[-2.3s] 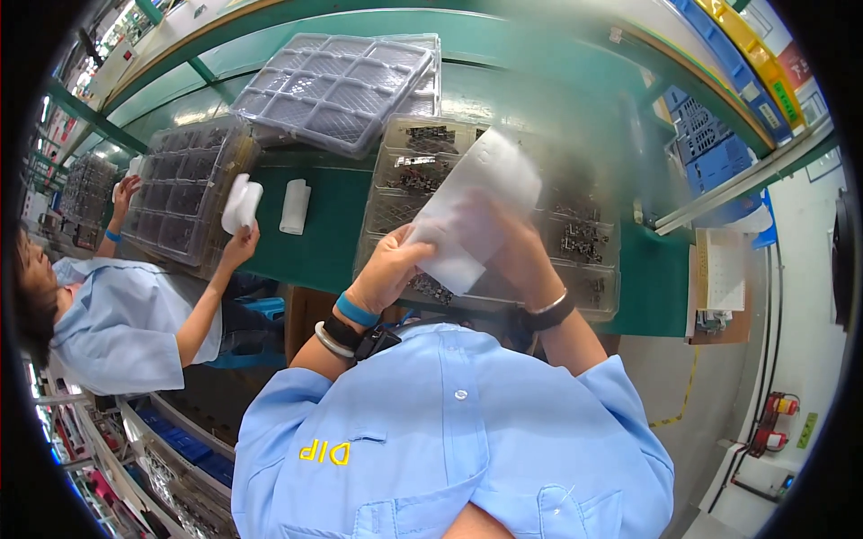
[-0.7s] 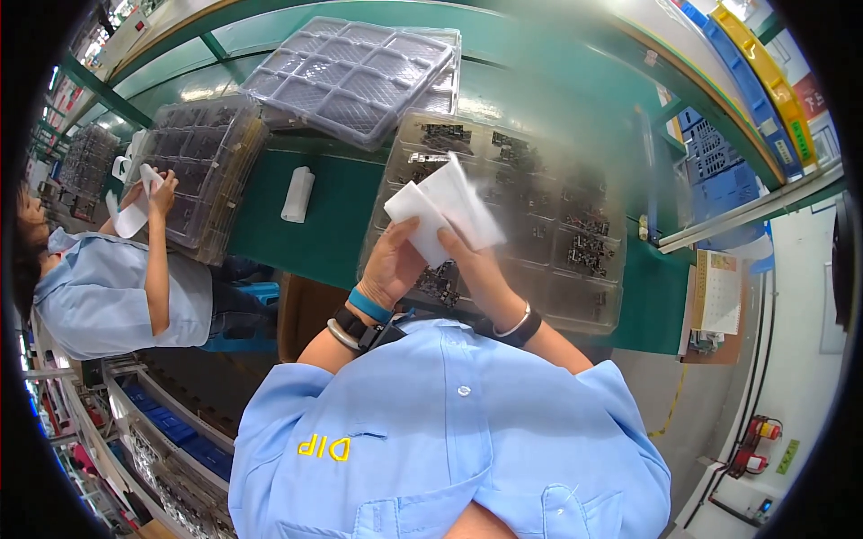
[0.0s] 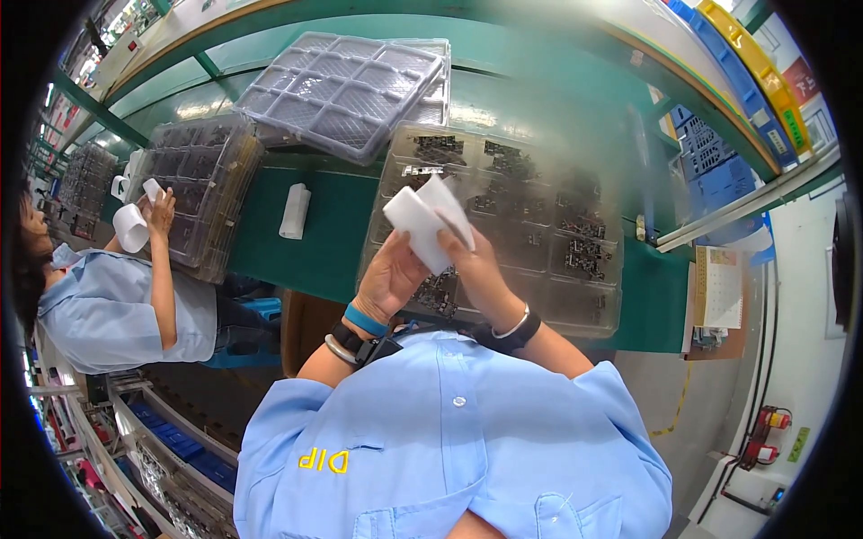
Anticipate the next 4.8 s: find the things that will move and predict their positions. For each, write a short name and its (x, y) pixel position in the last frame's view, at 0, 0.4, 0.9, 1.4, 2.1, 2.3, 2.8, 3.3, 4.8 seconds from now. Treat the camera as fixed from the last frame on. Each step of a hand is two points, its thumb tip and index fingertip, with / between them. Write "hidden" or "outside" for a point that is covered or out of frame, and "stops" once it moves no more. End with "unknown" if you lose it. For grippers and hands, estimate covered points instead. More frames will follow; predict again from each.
white foam wrapping sheet: (429, 222) (408, 224) (404, 224) (463, 256) hidden hidden hidden hidden hidden
black circuit board: hidden hidden hidden hidden (421, 274) (421, 274) (441, 276) (428, 267) (480, 247)
black circuit board: hidden hidden hidden hidden hidden hidden hidden (422, 289) (434, 267)
left hand: (399, 228)/(420, 215) (409, 229)/(415, 212) (402, 226)/(412, 211) (464, 241)/(475, 238) (403, 243)/(410, 245) (383, 255)/(385, 247) (419, 290)/(431, 268) (401, 271)/(407, 253) (423, 277)/(426, 255)
right hand: (439, 239)/(436, 213) (426, 251)/(424, 217) (422, 263)/(425, 224) (468, 271)/(479, 255) (626, 362)/(623, 362) (637, 325)/(640, 317) (450, 278)/(451, 257) (451, 278)/(454, 264) (490, 251)/(493, 237)

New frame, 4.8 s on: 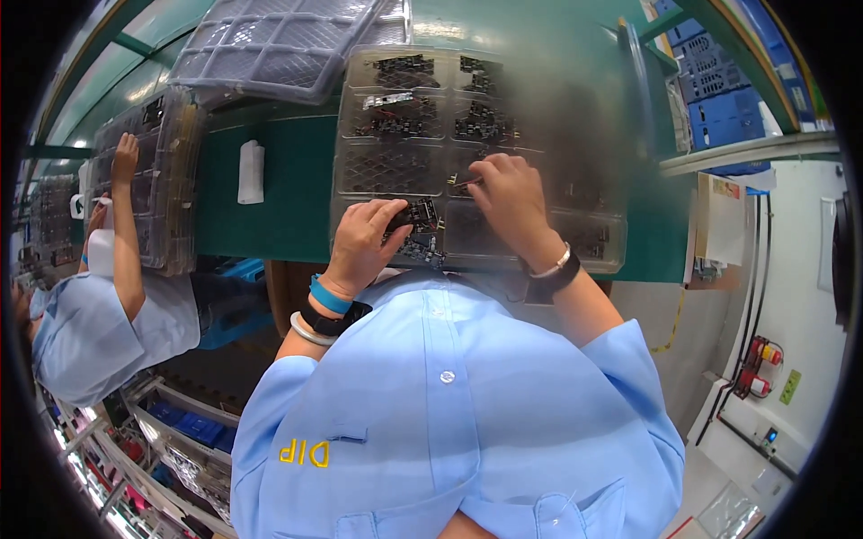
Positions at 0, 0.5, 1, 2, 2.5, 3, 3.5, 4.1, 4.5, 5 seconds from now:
black circuit board: (467, 181) (481, 169) (484, 167) stops
black circuit board: (415, 214) (422, 215) (417, 217) (535, 230) (583, 237) stops
black circuit board with red wires: hidden hidden hidden hidden hidden hidden (403, 224) (401, 219) (402, 217) (387, 157)
left hand: (404, 227)/(403, 203) (410, 230)/(412, 204) (404, 231)/(405, 206) (365, 226)/(376, 208) (373, 243)/(379, 225) (378, 241)/(385, 225) (360, 228)/(372, 216) (380, 240)/(385, 225) stops
right hand: (479, 186)/(481, 170) (498, 174)/(499, 173) (503, 177)/(510, 169) (609, 227)/(614, 221) (511, 232)/(514, 221) (459, 267)/(454, 240) (601, 263)/(603, 242) (428, 224)/(429, 213) (426, 211)/(428, 200) (407, 162)/(402, 151)

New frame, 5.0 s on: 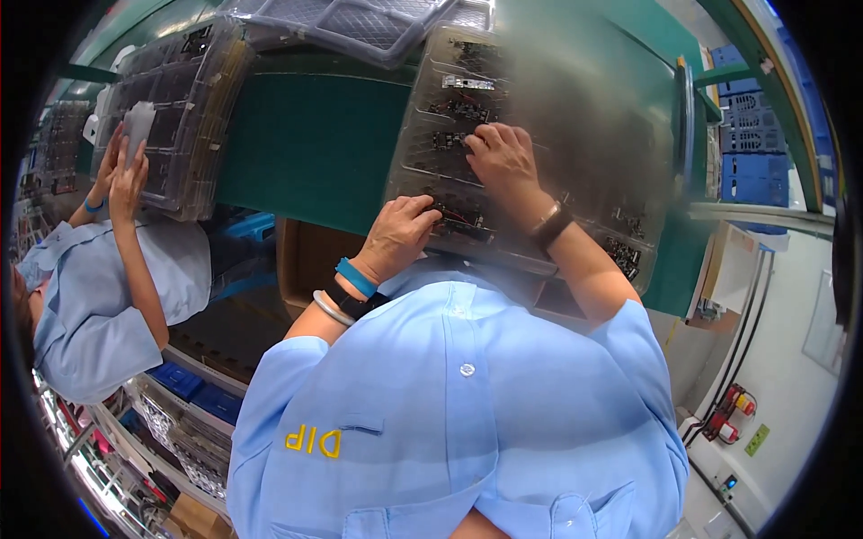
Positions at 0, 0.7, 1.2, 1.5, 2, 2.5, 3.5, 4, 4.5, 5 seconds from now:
black circuit board with red wires: (461, 216) (455, 212) (478, 188) (454, 156) (456, 156) (456, 156) (456, 156) (456, 156) hidden hidden
black circuit board with red wires: hidden (462, 227) (462, 227) (471, 225) (486, 214) (557, 269) hidden hidden hidden hidden
left hand: (427, 225)/(436, 213) (423, 222)/(435, 203) (413, 209)/(415, 183) (440, 219)/(451, 196) (453, 218)/(462, 198) (489, 244)/(496, 236) (338, 157)/(344, 145) (318, 172)/(324, 161) (326, 348)/(325, 339) (384, 349)/(381, 344)
right hand: (473, 150)/(471, 138) (474, 206)/(482, 197) (503, 202)/(512, 199) (484, 170)/(484, 166) (518, 208)/(516, 198) (531, 262)/(532, 246) (554, 234)/(553, 225) (496, 269)/(489, 261) (462, 296)/(451, 292) (457, 324)/(448, 322)

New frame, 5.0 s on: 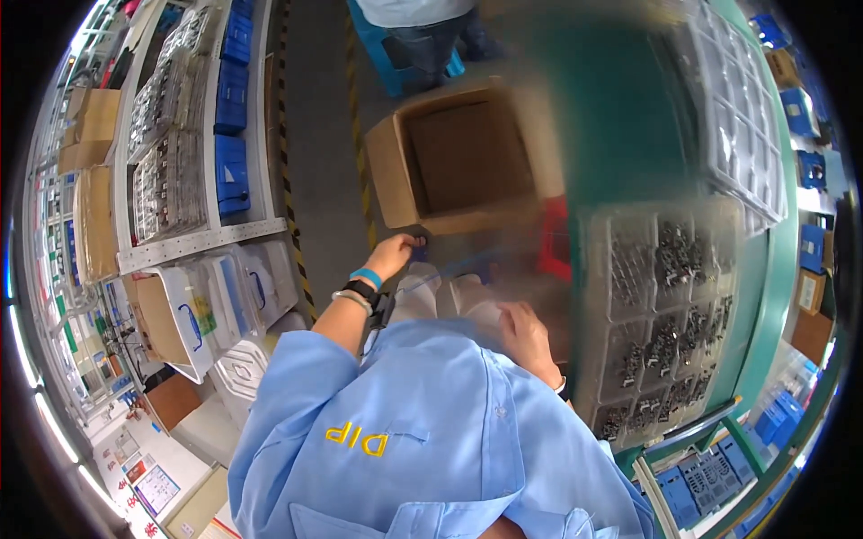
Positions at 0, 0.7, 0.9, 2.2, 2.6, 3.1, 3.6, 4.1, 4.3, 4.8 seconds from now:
flat brown cardboard sheet: (467, 155) (467, 155) (466, 156) (338, 159) (284, 226) (171, 301) (131, 382) (139, 350) (148, 348) (154, 330)
left hand: (407, 245)/(409, 239) (424, 191)/(421, 189) (427, 200)/(423, 198) (352, 194)/(363, 193) (305, 267)/(316, 253) (268, 333)/(269, 311) (200, 393)/(198, 387) (186, 373)/(186, 369) (187, 376)/(188, 373) (195, 356)/(189, 358)
right hand: (502, 317)/(500, 307) (452, 325)/(461, 313) (458, 323)/(468, 313) (466, 273)/(457, 269) (416, 225)/(408, 220) (317, 260)/(308, 243) (366, 250)/(361, 240) (332, 285)/(330, 276) (329, 291)/(328, 283) (308, 309)/(310, 299)

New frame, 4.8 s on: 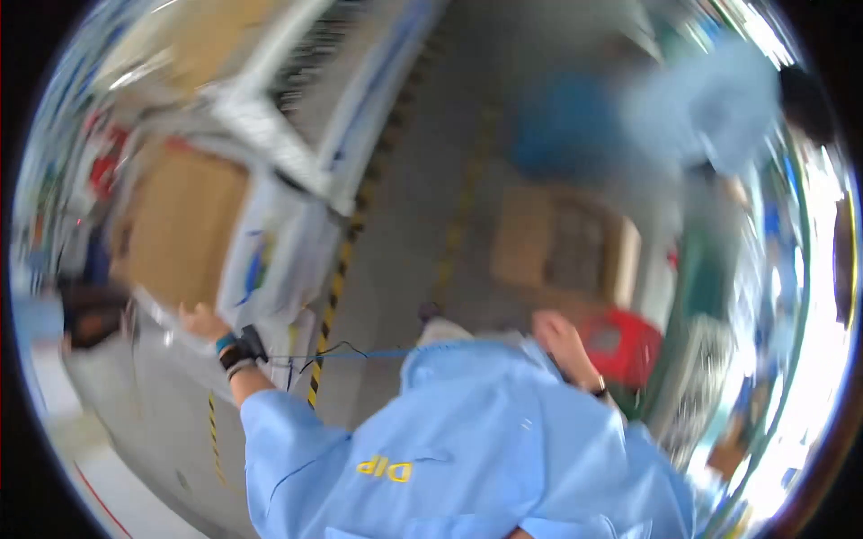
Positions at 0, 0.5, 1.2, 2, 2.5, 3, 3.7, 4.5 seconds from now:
flat brown cardboard sheet: (186, 229) (246, 235) hidden hidden hidden hidden hidden hidden
bunch of white foam-wrapped boards: hidden (571, 266) (571, 266) (542, 251) (534, 265) (557, 268) (712, 270) (710, 270)
left hand: (202, 302)/(190, 299) (452, 238)/(456, 224) (580, 232)/(583, 227) (540, 238)/(537, 232) (535, 256)/(530, 240) (559, 263)/(551, 257) (723, 261)/(720, 250) (586, 222)/(585, 223)
right hand: (544, 327)/(539, 319) (580, 338)/(574, 331) (568, 276)/(567, 273) (526, 271)/(529, 268) (538, 273)/(529, 279) (559, 270)/(549, 267) (717, 283)/(711, 284) (596, 261)/(594, 258)

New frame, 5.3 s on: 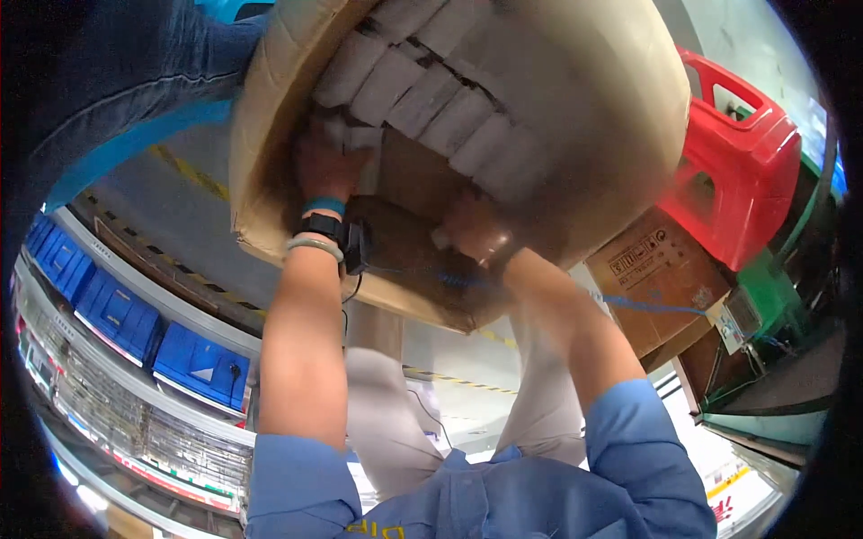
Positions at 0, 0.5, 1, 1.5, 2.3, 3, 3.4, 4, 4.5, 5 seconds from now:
bunch of white foam-wrapped boards: (357, 151) (431, 165) (425, 253) hidden hidden hidden hidden hidden hidden hidden
bunch of white foam-wrapped boards: (425, 102) (425, 102) (425, 102) (425, 102) (425, 102) (427, 105) (444, 117) (466, 139) (430, 149) (461, 214)
left hand: (372, 153)/(320, 118) (419, 163)/(359, 151) (403, 275)/(356, 204) unknown
right hand: (458, 228)/(459, 209) (476, 169)/(497, 161) (482, 263)/(455, 230) unknown

